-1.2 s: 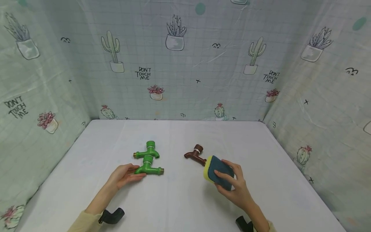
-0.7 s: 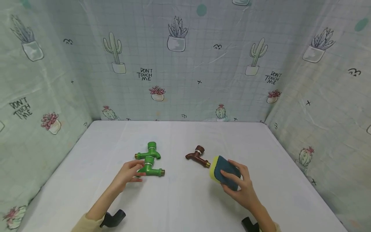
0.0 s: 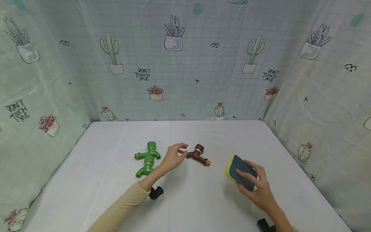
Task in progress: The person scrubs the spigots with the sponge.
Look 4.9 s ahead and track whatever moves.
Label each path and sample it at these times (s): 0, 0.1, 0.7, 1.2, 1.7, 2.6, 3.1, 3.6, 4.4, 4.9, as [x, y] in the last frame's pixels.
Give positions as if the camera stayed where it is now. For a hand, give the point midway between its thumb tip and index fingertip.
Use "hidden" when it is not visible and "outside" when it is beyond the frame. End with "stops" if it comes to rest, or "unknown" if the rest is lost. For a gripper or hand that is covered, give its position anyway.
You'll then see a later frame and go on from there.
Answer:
brown spigot: [197, 155] [197, 155] [200, 156] [199, 157] [198, 150] [199, 163] [196, 177] [193, 180] [193, 171] [189, 172]
yellow and blue sponge: [241, 172] [242, 172] [246, 171] [243, 170] [238, 168] [216, 164] [211, 166] [210, 169] [211, 168] [206, 170]
left hand: [186, 149] [191, 147] [208, 154] [206, 157] [202, 148] [197, 161] [195, 158] [196, 162] [190, 159] [187, 160]
right hand: [238, 179] [239, 179] [241, 177] [239, 177] [233, 173] [212, 172] [207, 176] [205, 179] [207, 177] [201, 179]

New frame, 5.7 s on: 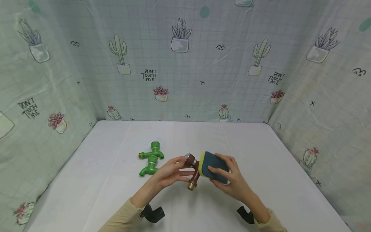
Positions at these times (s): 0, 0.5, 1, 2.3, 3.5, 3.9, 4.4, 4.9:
left hand: [189, 160] [186, 159] [185, 155] [186, 159] [194, 160] [197, 162] [196, 167] [194, 168]

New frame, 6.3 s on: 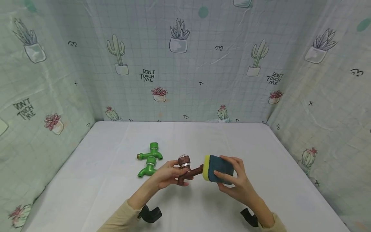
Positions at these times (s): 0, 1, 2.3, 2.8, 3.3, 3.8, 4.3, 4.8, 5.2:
brown spigot: [188, 171] [186, 171] [193, 174] [194, 174] [199, 180] [197, 176] [201, 177] [202, 180] [201, 181]
yellow and blue sponge: [218, 169] [217, 167] [217, 167] [214, 167] [217, 167] [213, 170] [216, 167] [215, 168] [210, 167]
left hand: [188, 167] [186, 167] [196, 169] [196, 171] [200, 176] [198, 173] stops
right hand: [215, 178] [212, 175] [214, 175] [211, 176] [214, 175] [212, 178] [212, 178] [211, 178] [205, 177]

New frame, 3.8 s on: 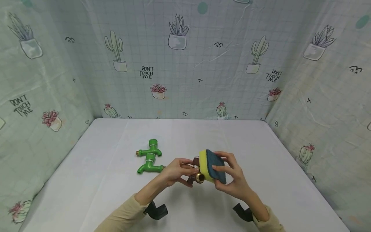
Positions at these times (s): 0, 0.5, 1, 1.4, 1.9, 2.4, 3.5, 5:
brown spigot: [196, 173] [200, 174] [201, 176] [200, 178] [196, 171] [197, 171] [195, 163] [191, 164]
left hand: [197, 169] [194, 168] [197, 168] [197, 168] [193, 164] [194, 167] [194, 158] [188, 157]
right hand: [211, 175] [211, 175] [210, 175] [204, 173] [209, 174] stops

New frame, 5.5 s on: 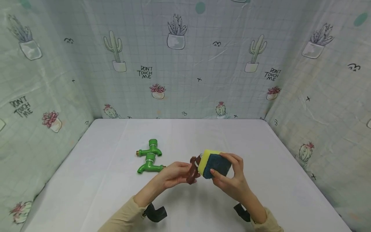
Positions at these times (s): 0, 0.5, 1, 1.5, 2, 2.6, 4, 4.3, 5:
brown spigot: [194, 169] [198, 176] [198, 172] [199, 177] [193, 179] [190, 171] [192, 166] [190, 163] [189, 166]
yellow and blue sponge: [214, 164] [213, 166] [215, 167] [216, 170] [213, 174] [213, 169] [212, 160] [211, 161] [210, 164]
left hand: [194, 168] [199, 178] [197, 176] [194, 179] [197, 177] [192, 171] [191, 164] stops
right hand: [210, 175] [209, 177] [212, 178] [214, 180] [212, 184] [210, 179] [209, 166] [209, 169] [208, 171]

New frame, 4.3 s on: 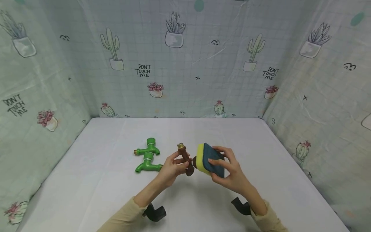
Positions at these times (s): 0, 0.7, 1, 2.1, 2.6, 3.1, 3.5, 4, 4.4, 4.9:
brown spigot: [188, 162] [188, 166] [187, 169] [184, 157] [181, 150] [181, 155] stops
yellow and blue sponge: [210, 160] [208, 163] [207, 162] [222, 163] [222, 161] [221, 161] [220, 161] [223, 161] [228, 159] [223, 156]
left hand: [188, 160] [188, 162] [187, 168] [175, 148] [171, 148] [172, 152] [165, 156] [162, 155] [161, 153] [161, 147]
right hand: [207, 168] [206, 170] [206, 169] [221, 166] [220, 165] unknown

